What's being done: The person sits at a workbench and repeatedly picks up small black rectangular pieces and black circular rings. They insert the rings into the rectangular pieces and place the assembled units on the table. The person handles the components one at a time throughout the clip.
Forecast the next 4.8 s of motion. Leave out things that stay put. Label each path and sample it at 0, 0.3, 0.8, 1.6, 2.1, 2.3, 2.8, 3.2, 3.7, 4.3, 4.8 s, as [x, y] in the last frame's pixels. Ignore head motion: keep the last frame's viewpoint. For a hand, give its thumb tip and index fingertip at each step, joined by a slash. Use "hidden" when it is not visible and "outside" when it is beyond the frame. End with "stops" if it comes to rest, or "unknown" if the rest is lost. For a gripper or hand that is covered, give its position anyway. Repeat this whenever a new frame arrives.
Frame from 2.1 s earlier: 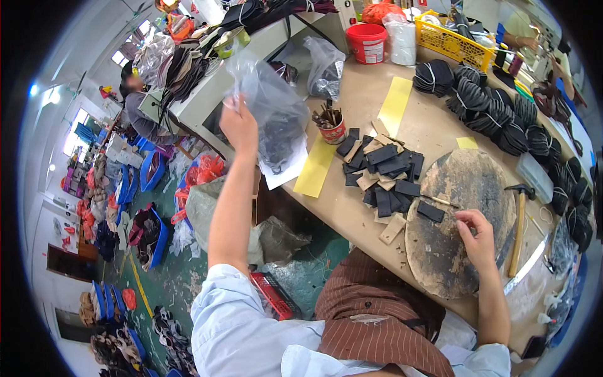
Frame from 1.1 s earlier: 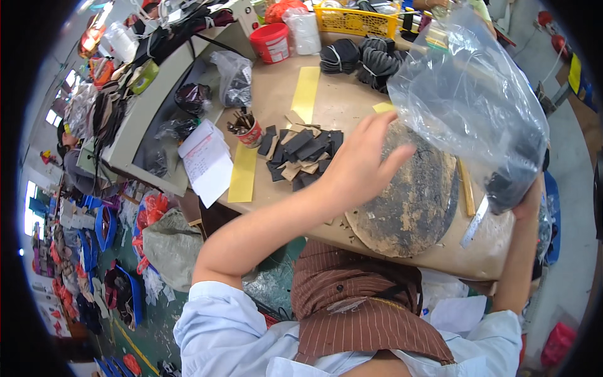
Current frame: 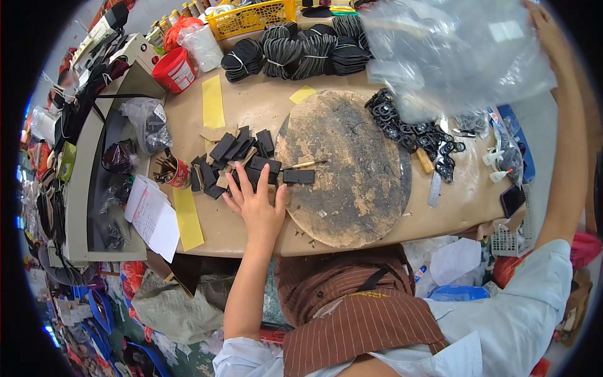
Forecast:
large clear plastic bag: [457, 55] [360, 34] [309, 99] stops
black rectangular piece: [299, 176] [299, 176] [299, 176] [299, 176] [299, 176] [299, 176] [299, 176] [299, 176] [299, 176] [307, 151] [346, 208]
black ring buckle: hidden hidden hidden [346, 219] [351, 236] [348, 236] [359, 257] [358, 257] [366, 252] [369, 200] [368, 230]
left hand: [283, 187]/[269, 167] [283, 186]/[268, 168] [279, 191]/[268, 175] [348, 224]/[348, 212] [353, 235]/[357, 229] [349, 235]/[351, 226] [351, 259]/[354, 253] [352, 259]/[354, 256] [341, 227]/[343, 217] [301, 167]/[302, 154] [343, 223]/[345, 203]
right hand: [529, 14]/[526, 21] [443, 17]/[426, 21] [395, 124]/[392, 111] [364, 222]/[354, 208] [366, 242]/[360, 229] [361, 244]/[360, 234] [373, 265]/[352, 246] [372, 262]/[356, 247] [379, 255]/[373, 243] [375, 206]/[367, 186] [379, 234]/[384, 221]

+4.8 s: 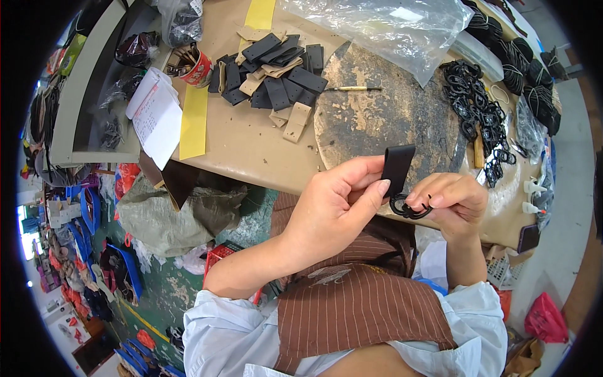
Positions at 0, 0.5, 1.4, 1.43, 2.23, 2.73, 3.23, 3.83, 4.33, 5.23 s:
black rectangular piece: [397, 169] [407, 175] [395, 199] [396, 199] [391, 203] [375, 172] [389, 177] [390, 196] [384, 178] [360, 151]
black ring buckle: [410, 206] [403, 199] [399, 212] [399, 212] [389, 214] [380, 181] [387, 188] [389, 203] [380, 185] [360, 150]
left hand: [382, 186]/[392, 161] [386, 188]/[398, 166] [385, 211]/[396, 193] [385, 211]/[395, 194] [380, 212]/[389, 196] [377, 187]/[378, 164] [374, 189]/[374, 173] [375, 200]/[379, 189] [365, 171]/[373, 165] [376, 199]/[381, 191]
right hand: [420, 215]/[434, 204] [417, 203]/[426, 188] [403, 215]/[413, 201] [403, 215]/[413, 201] [396, 220]/[404, 213] [397, 191]/[399, 162] [401, 186]/[395, 173] [407, 200]/[404, 187] [397, 191]/[395, 181] [394, 210]/[392, 186]

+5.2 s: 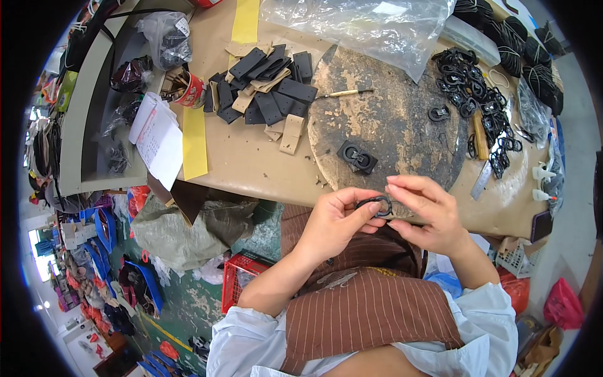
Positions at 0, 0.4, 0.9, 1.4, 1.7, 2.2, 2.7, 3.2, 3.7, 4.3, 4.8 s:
black rectangular piece: [269, 108] [269, 108] [269, 108] [269, 108] [269, 108] [272, 106] [324, 145] [380, 181] [382, 191] [387, 195] [390, 182]
black ring buckle: [377, 205] [374, 221] [375, 236] [382, 235] [384, 233] [390, 202] [397, 222] [395, 216] [386, 206] [389, 203] [392, 190]
left hand: [376, 203]/[382, 194] [376, 218]/[380, 209] [374, 235]/[367, 182] [377, 239]/[379, 195] [372, 211]/[367, 191] [288, 113]/[261, 108] [318, 150]/[320, 137] [369, 198]/[378, 171] [374, 200]/[385, 182] [387, 213]/[388, 194] [377, 192]/[372, 180]
right hand: [396, 213]/[390, 191] [389, 235]/[386, 217] [387, 245]/[375, 217] [390, 250]/[379, 230] [394, 241]/[393, 226] [402, 215]/[400, 188] [407, 226]/[415, 209] [407, 223]/[416, 211] [393, 211]/[396, 195] [393, 203]/[391, 186] [405, 186]/[408, 175]

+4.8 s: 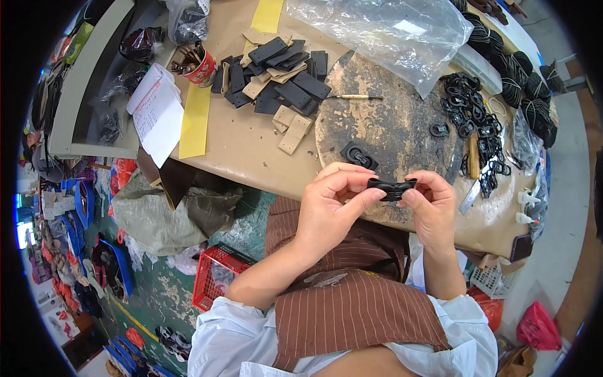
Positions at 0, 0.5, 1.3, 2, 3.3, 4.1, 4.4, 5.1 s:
black rectangular piece: [391, 186] [381, 180] [370, 146] stops
black ring buckle: [391, 194] [384, 189] [370, 144] stops
black rectangular piece: hidden hidden hidden hidden hidden [378, 174] [388, 180] [386, 204]
black ring buckle: [439, 129] [439, 129] [432, 144] [369, 214] [407, 211] [393, 214] [395, 209] [387, 217]
left hand: [377, 194]/[374, 182] [368, 187]/[371, 182] [373, 159]/[364, 132] [373, 210]/[372, 206] [282, 99]/[294, 85] [371, 182]/[383, 161] [377, 195]/[386, 167] [373, 215]/[384, 203]
right hand: [404, 191]/[407, 182] [397, 182]/[391, 176] [439, 153]/[435, 139] [380, 230]/[383, 213] [422, 224]/[419, 203] [406, 224]/[416, 211] [406, 214]/[412, 200] [390, 224]/[396, 207]

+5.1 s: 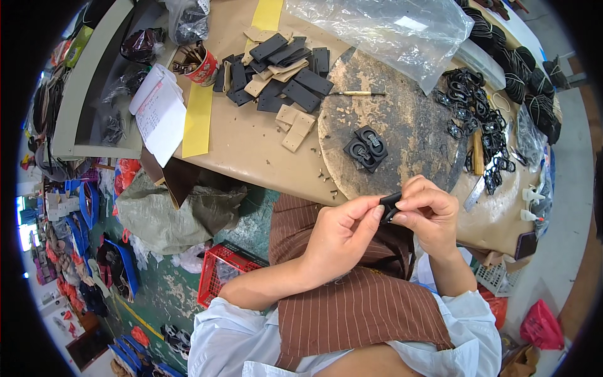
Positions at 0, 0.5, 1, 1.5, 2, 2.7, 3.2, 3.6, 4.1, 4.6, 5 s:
black rectangular piece: [389, 201] [380, 199] [386, 185] [380, 192] [384, 152] [396, 124] stops
black ring buckle: [390, 214] [396, 197] [388, 193] [381, 199] [381, 159] hidden hidden hidden hidden hidden hidden
black rectangular piece: [314, 82] [314, 82] [314, 82] [314, 82] [314, 82] [314, 82] [314, 82] [314, 82] [314, 82] [326, 90] [338, 99]
black ring buckle: hidden hidden hidden hidden hidden [394, 201] [386, 225] [383, 216] [378, 236] [398, 203] [408, 213]
left hand: [376, 212]/[387, 200] [381, 211]/[384, 190] [374, 195]/[376, 184] [369, 202]/[368, 185] [374, 138]/[373, 133] [386, 208]/[396, 196] [380, 222]/[385, 220] [378, 215]/[380, 208] [371, 227]/[373, 194] [335, 116]/[351, 101] [335, 104]/[340, 94]
right hand: [393, 221]/[399, 204] [399, 198]/[394, 183] [404, 187]/[403, 179] [396, 199]/[394, 190] [441, 149]/[433, 129] [409, 200]/[403, 185] [397, 243]/[397, 215] [388, 232]/[396, 221] [391, 245]/[382, 221] [412, 214]/[416, 195] [416, 223]/[423, 186]

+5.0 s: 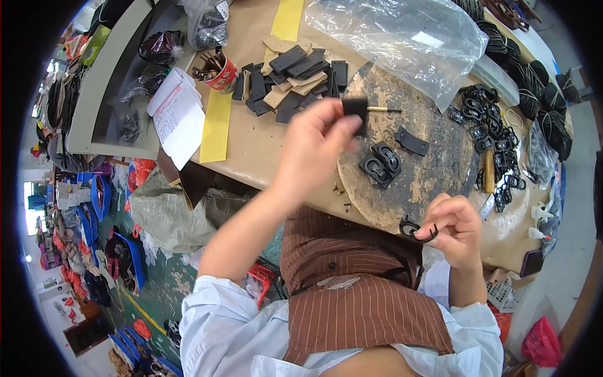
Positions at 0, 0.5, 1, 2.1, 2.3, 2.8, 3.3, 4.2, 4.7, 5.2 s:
black rectangular piece: [354, 115] [403, 194] [397, 201] [402, 197] [404, 202] [393, 193] [391, 151] stops
black ring buckle: [417, 231] [415, 232] [397, 218] [403, 204] [402, 211] [390, 199] [391, 149] stops
black ring buckle: hidden hidden hidden hidden hidden hidden hidden [384, 220] [389, 231] [387, 252]
left hand: [351, 121]/[357, 111] [390, 203]/[404, 188] [387, 210]/[400, 197] [391, 205]/[388, 191] [389, 209]/[390, 195] [379, 188]/[385, 180] [384, 132]/[373, 112] [390, 218]/[390, 210] [388, 231]/[389, 224] [387, 244]/[389, 240]
right hand: [424, 240]/[434, 205] [423, 242]/[434, 229] [402, 224]/[411, 210] [413, 208]/[414, 195] [413, 211]/[413, 198] [404, 206]/[405, 193] [476, 131]/[478, 130] [397, 237]/[399, 222] [400, 246]/[394, 217] [400, 258]/[399, 247]

